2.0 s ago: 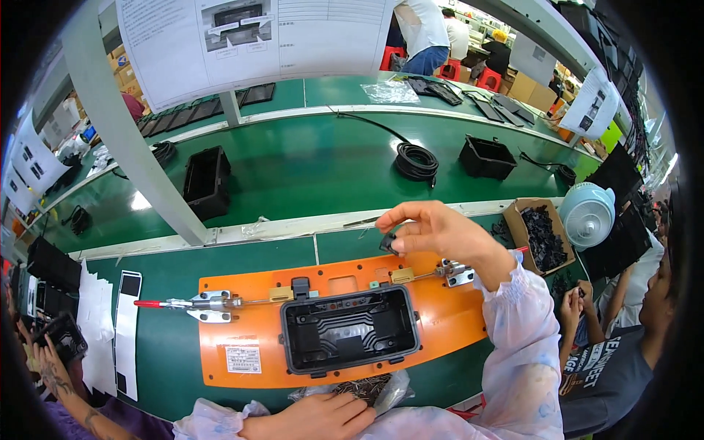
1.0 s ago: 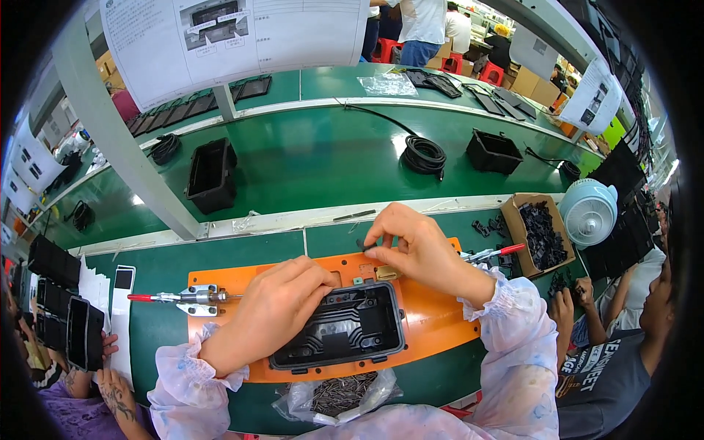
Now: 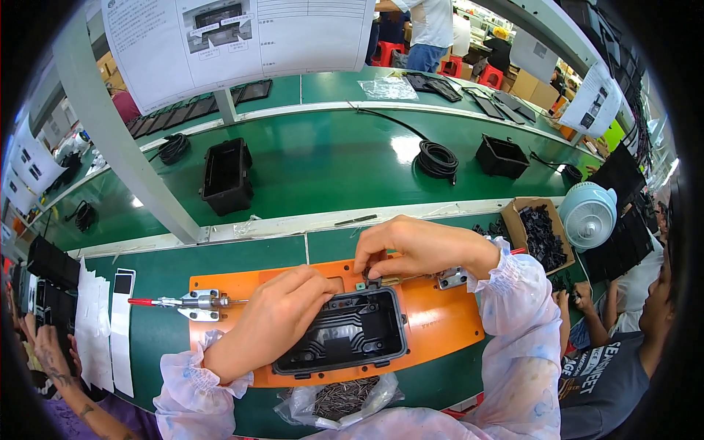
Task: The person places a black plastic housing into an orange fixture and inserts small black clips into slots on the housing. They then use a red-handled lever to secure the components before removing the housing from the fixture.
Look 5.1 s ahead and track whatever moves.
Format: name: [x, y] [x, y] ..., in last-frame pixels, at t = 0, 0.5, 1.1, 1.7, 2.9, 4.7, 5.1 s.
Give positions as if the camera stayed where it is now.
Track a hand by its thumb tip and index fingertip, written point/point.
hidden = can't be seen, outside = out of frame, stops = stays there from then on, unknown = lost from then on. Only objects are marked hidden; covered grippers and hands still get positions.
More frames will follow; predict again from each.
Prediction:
red-handled toggle clamp lever: [518, 252] [518, 252] [512, 253] [507, 254] hidden hidden [449, 263]
red-handled toggle clamp lever: [141, 301] [141, 301] [141, 301] [141, 301] [141, 301] [130, 288] [131, 288]
left hand: [329, 299]/[332, 292] [336, 296]/[339, 287] [386, 284]/[388, 274] [360, 319]/[376, 286] [363, 315]/[379, 293] [103, 279]/[114, 262] [105, 281]/[114, 263]
right hand: [373, 278]/[361, 272] [370, 279]/[365, 272] [465, 253]/[463, 250] [514, 254]/[511, 253] [483, 225]/[478, 228] [316, 299]/[289, 285] [324, 310]/[294, 288]

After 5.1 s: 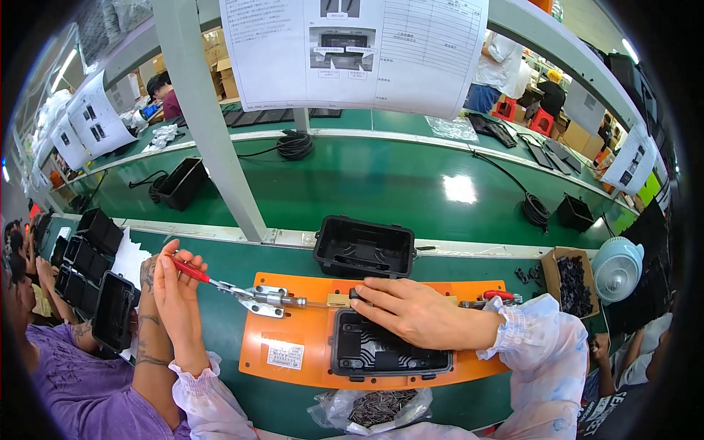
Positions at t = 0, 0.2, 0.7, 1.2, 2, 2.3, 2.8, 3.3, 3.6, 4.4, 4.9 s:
black plastic housing: [385, 348] [385, 348] [385, 348] [385, 348] [385, 348] [385, 348] [392, 338] [396, 340] [396, 339] [453, 182] [433, 191]
black plastic housing: [364, 247] [364, 247] [364, 247] [364, 247] [364, 247] [364, 247] [369, 246] [341, 204] [331, 199] [388, 315] [374, 331]
red-handled toggle clamp lever: [497, 295] [497, 295] [497, 295] [497, 295] [534, 296] [542, 296] [550, 298] stops
red-handled toggle clamp lever: [190, 271] [186, 274] [233, 266] [291, 295] [197, 275] [202, 284] [198, 290] stops
left hand: [162, 258]/[175, 243] [159, 260]/[172, 247] [242, 268]/[248, 256] [294, 295]/[299, 282] [179, 253]/[178, 236] [189, 267]/[192, 258] [347, 272]/[360, 255] [328, 237]/[328, 218] [317, 234]/[315, 216] [329, 319]/[353, 318] [380, 313]/[394, 283]
right hand: [384, 324]/[361, 300] [379, 326]/[358, 303] [378, 322]/[362, 303] [370, 326]/[350, 303] [508, 263]/[508, 245] [546, 273]/[542, 274] [384, 382]/[387, 365] [394, 384]/[388, 365] [390, 384]/[385, 362] [459, 188]/[457, 179] [441, 189]/[439, 174]

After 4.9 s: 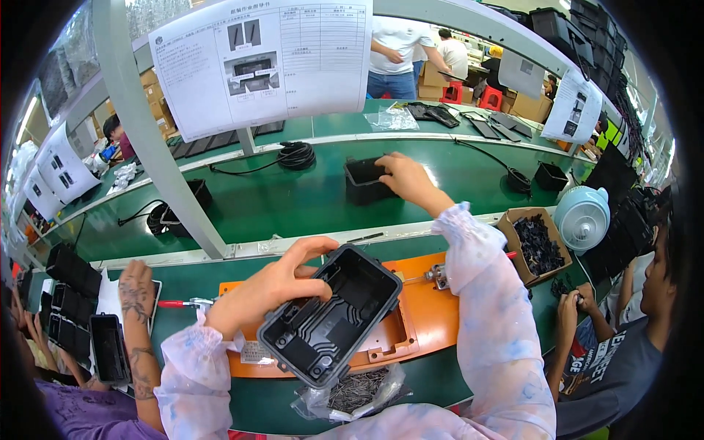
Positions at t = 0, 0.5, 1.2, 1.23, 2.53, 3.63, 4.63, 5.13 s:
black plastic housing: [371, 180] [429, 172] stops
black plastic housing: [330, 316] [345, 332] [354, 322] [352, 319] [360, 328] [354, 326] stops
black plastic housing: [192, 203] [192, 203] [192, 203] [192, 203] [192, 203] [192, 203] [247, 193] [267, 191]
small black clip: hidden hidden hidden hidden hidden [379, 267] [385, 282] [381, 279]
left hand: [329, 297]/[341, 269] [323, 295]/[375, 304] [365, 305]/[398, 280] [363, 302]/[398, 274] [368, 309]/[407, 286] [240, 238]/[240, 223] [252, 211]/[240, 208] [267, 215]/[259, 211]
right hand: [385, 178]/[381, 165] [473, 211]/[469, 198] [487, 278]/[491, 267] [479, 280]/[484, 266] [488, 278]/[490, 276] [387, 273]/[381, 270] [389, 285]/[386, 279] [379, 285]/[377, 275]

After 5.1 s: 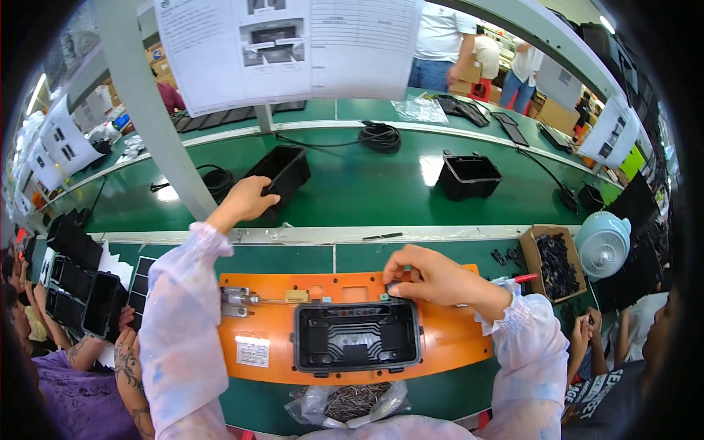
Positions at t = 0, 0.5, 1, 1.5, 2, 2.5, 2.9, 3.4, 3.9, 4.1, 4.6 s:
black plastic housing: [278, 176] [322, 244] [315, 241] stops
small black clip: hidden hidden hidden [336, 283] [322, 290] [321, 289] [322, 290] [318, 295] [317, 290] stops
left hand: [277, 201]/[268, 195] [278, 271]/[291, 258] [278, 261]/[289, 241] [303, 388]/[316, 370] [352, 416]/[353, 411] [353, 418]/[358, 412] [351, 418]/[356, 412] [319, 411]/[338, 403] [349, 419]/[361, 408] [356, 414]/[361, 405] [355, 420]/[358, 413]
right hand: [389, 292]/[388, 280] [391, 294]/[388, 286] [403, 253]/[408, 261] [337, 286]/[322, 274] [326, 296]/[315, 285] [324, 295]/[318, 282] [327, 298]/[313, 284] [327, 302]/[322, 291] [328, 298]/[324, 285] [338, 309]/[319, 293] [334, 317]/[327, 296]

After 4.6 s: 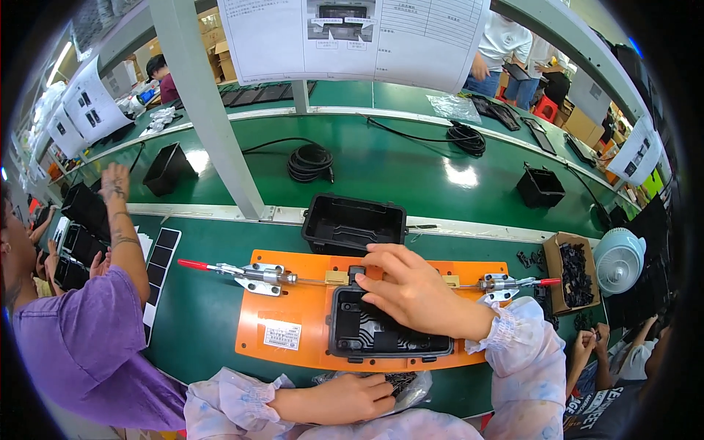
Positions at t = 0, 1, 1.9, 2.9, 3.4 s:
left hand: [375, 409]/[378, 402] [393, 276]/[396, 270] [411, 315]/[427, 285] [252, 226]/[239, 188] [167, 247]/[172, 238]
right hand: [367, 302]/[363, 280] [494, 292]/[493, 274] [554, 269]/[552, 258] [403, 297]/[386, 273] [377, 304]/[358, 290]

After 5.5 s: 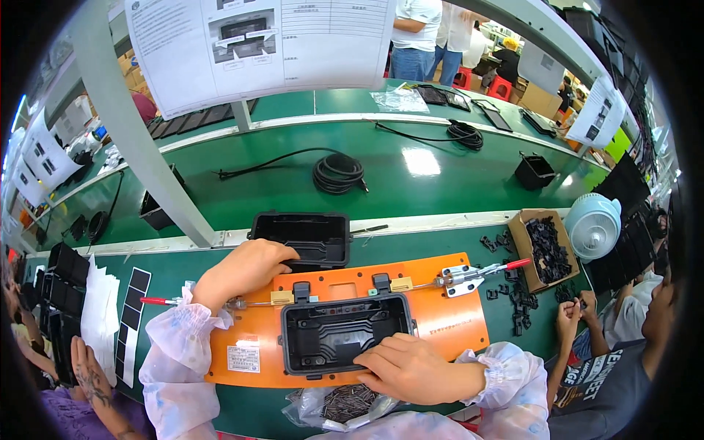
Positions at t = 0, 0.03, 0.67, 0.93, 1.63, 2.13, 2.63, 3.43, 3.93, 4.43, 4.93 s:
black plastic housing: [347, 333] [347, 333] [449, 169] [413, 174] [452, 177] stops
black plastic housing: [301, 240] [303, 238] [292, 258] [361, 336] [348, 330] [342, 330] [350, 330] stops
small black clip: hidden hidden hidden hidden hidden hidden hidden hidden [511, 308] [323, 285] [317, 276]
left hand: [284, 269]/[293, 258] [283, 268]/[291, 257] [260, 319]/[270, 297] [327, 388]/[352, 364] [317, 379]/[338, 351] [325, 384]/[333, 349] [325, 391]/[344, 372] [345, 415]/[351, 408] [351, 418]/[358, 410] [352, 423]/[359, 414] [337, 407]/[335, 396]
right hand: [366, 379]/[362, 362] [365, 378]/[361, 361] [454, 188]/[458, 178] [424, 184]/[425, 177] [514, 224]/[517, 217] [483, 293]/[489, 285] [471, 273]/[470, 258] [470, 282]/[473, 272] [502, 304]/[496, 293] [326, 294]/[319, 283] [323, 275]/[316, 268]

